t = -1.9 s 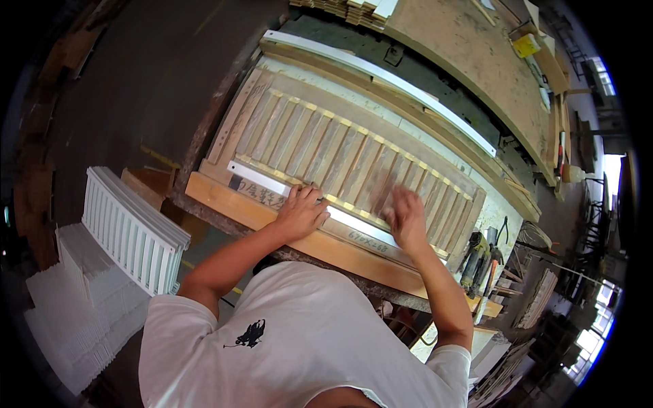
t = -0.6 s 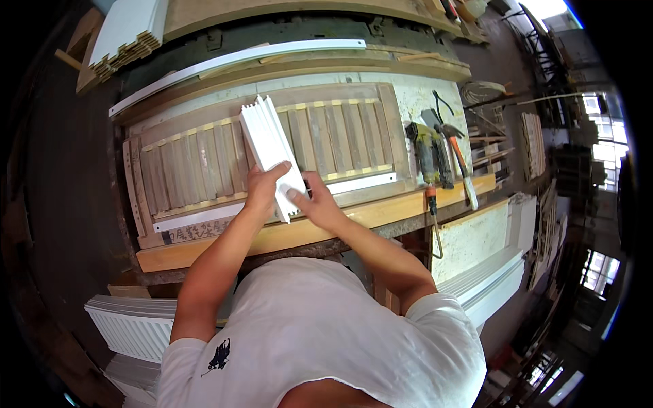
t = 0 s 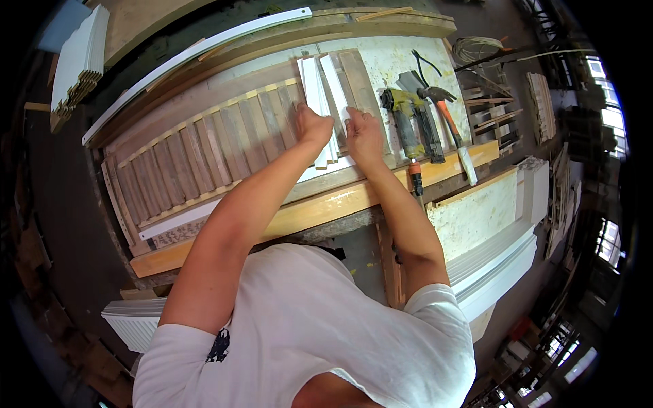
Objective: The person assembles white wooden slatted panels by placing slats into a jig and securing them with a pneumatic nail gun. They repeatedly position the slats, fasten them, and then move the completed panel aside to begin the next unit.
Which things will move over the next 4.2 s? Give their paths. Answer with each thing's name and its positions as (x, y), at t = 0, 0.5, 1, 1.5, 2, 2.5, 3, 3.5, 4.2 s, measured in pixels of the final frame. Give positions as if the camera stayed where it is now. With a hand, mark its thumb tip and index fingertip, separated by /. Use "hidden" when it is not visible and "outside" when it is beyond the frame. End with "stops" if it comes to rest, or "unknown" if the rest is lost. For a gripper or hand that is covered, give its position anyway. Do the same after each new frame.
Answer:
bundle of white slats: (317, 107) (297, 114) (279, 121) (259, 128) (245, 132) (231, 132) (228, 140) stops
left hand: (328, 118)/(309, 110) (307, 120)/(286, 112) (285, 125)/(267, 120) (267, 132)/(251, 128) (256, 139)/(233, 124) (238, 141)/(224, 119) (240, 139)/(228, 121) (245, 150)/(233, 127) (237, 184)/(224, 161)
right hand: (350, 123)/(351, 111) (329, 137)/(326, 123) (306, 139)/(307, 121) (287, 141)/(288, 123) (271, 152)/(272, 136) (263, 151)/(266, 127) (257, 146)/(257, 125) (282, 120)/(295, 92) (120, 49)/(132, 54)

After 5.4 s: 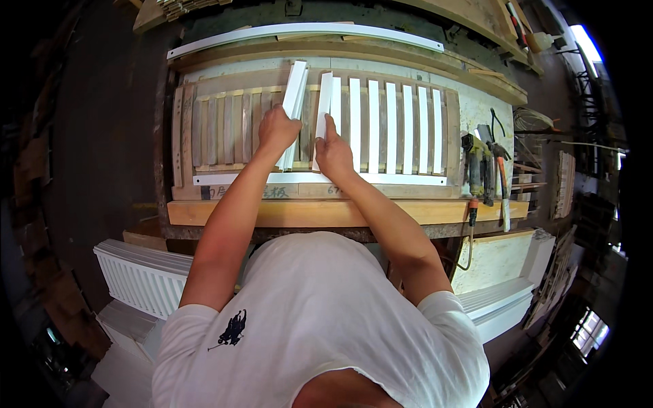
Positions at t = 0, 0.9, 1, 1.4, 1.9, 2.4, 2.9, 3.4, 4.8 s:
bundle of white slats: (292, 112) (254, 119) (255, 117) (237, 118) (219, 124) (205, 129) (204, 126) (204, 126) hidden
long white rail: (306, 28) (306, 28) (306, 28) (306, 28) (306, 28) (306, 28) (306, 28) (306, 28) (316, 74)
left hand: (297, 123)/(283, 115) (264, 125)/(247, 113) (260, 124)/(246, 112) (244, 124)/(230, 115) (227, 126)/(215, 121) (213, 130)/(203, 121) (230, 138)/(215, 118) (229, 140)/(219, 119) (193, 83)/(191, 77)
right hand: (321, 139)/(328, 121) (274, 160)/(276, 132) (271, 164)/(274, 135) (254, 171)/(253, 143) (240, 174)/(236, 144) (241, 175)/(238, 150) (251, 172)/(247, 150) (288, 152)/(286, 130) (449, 90)/(449, 89)

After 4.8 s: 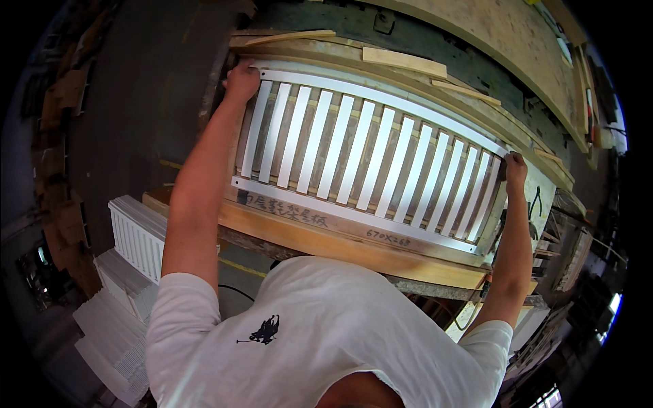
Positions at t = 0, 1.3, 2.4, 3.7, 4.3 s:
yellow-green pneumatic nail gun: (500, 233) (500, 233) (500, 233) (521, 235) (514, 192)
left hand: (255, 68)/(254, 60) (321, 94)/(313, 76) (380, 179)/(382, 144) (456, 211)/(462, 179) (498, 201)/(493, 191)
right hand: (508, 154)/(508, 153) (495, 152)/(495, 151) (460, 176)/(486, 173) (520, 229)/(517, 223) (510, 189)/(506, 186)

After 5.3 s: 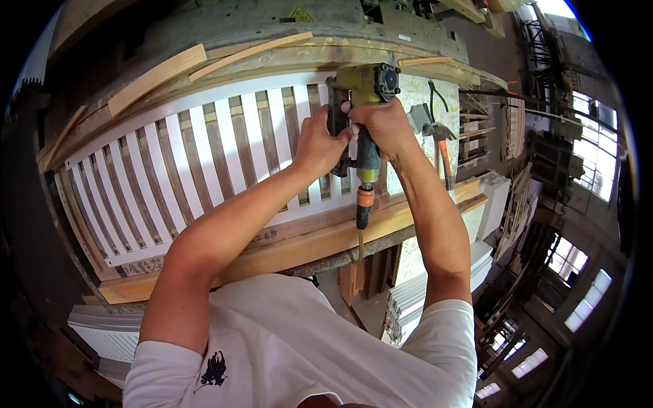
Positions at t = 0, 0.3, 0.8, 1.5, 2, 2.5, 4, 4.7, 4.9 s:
yellow-green pneumatic nail gun: (363, 110) (360, 111) (342, 113) (322, 114) (307, 114) (296, 114) (253, 116) (271, 131) (244, 122)
left hand: (350, 128)/(340, 115) (344, 128)/(336, 118) (331, 132)/(319, 119) (308, 135)/(301, 122) (297, 136)/(286, 120) (286, 136)/(275, 120) (243, 145)/(234, 129) (260, 154)/(252, 139) (236, 149)/(226, 136)
right hand: (352, 114)/(346, 110) (346, 112)/(343, 113) (323, 111)/(325, 116) (299, 118)/(298, 118) (284, 118)/(282, 120) (265, 118)/(269, 125) (212, 132)/(213, 130) (234, 149)/(232, 141) (206, 143)/(209, 144)

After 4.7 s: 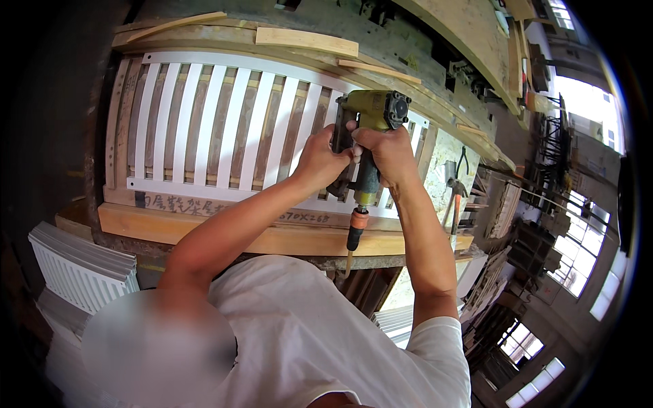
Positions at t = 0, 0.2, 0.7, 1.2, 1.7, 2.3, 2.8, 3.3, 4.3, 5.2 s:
yellow-green pneumatic nail gun: (367, 135) (352, 118) (329, 106) (321, 103) (305, 98) (282, 89) (272, 86) (256, 78) (230, 72) (207, 66)
left hand: (356, 147)/(348, 133) (339, 134)/(332, 120) (323, 124)/(315, 108) (310, 122)/(305, 109) (294, 121)/(290, 110) (276, 112)/(270, 96) (268, 109)/(261, 98) (256, 102)/(248, 90) (234, 98)/(224, 84) (217, 92)/(206, 79)
right hand: (356, 132)/(353, 126) (337, 116)/(336, 118) (315, 105)/(311, 101) (304, 102)/(302, 100) (288, 101)/(287, 96) (261, 94)/(261, 88) (248, 85)/(252, 90) (232, 81)/(235, 84) (208, 78)/(212, 81) (182, 76)/(186, 74)

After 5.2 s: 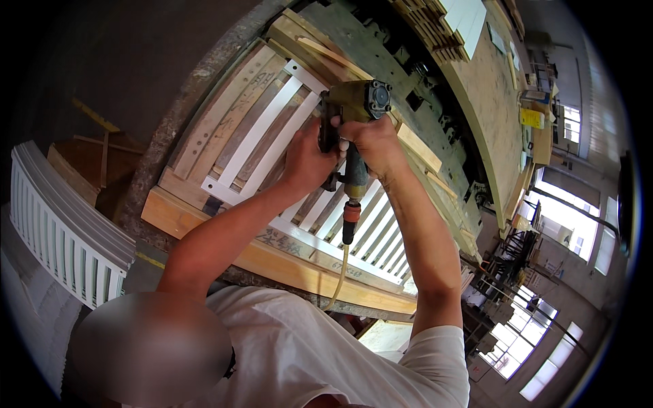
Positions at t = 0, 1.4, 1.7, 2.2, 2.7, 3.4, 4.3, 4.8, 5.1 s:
yellow-green pneumatic nail gun: (353, 125) (335, 102) (369, 160) (391, 235) (405, 278) (403, 303) (397, 301) (394, 300) (391, 299)
left hand: (338, 146)/(334, 128) (324, 130)/(317, 113) (341, 186)/(322, 144) (354, 281)/(380, 247) (386, 286)/(382, 253) (391, 304)/(394, 295) (386, 305)/(388, 288) (383, 304)/(385, 286) (380, 303)/(383, 284)
right hand: (338, 125)/(338, 124) (319, 106)/(324, 112) (373, 156)/(363, 148) (399, 236)/(393, 218) (411, 279)/(408, 272) (404, 302)/(403, 297) (398, 301)/(398, 297) (395, 300)/(395, 295) (392, 300)/(391, 293)

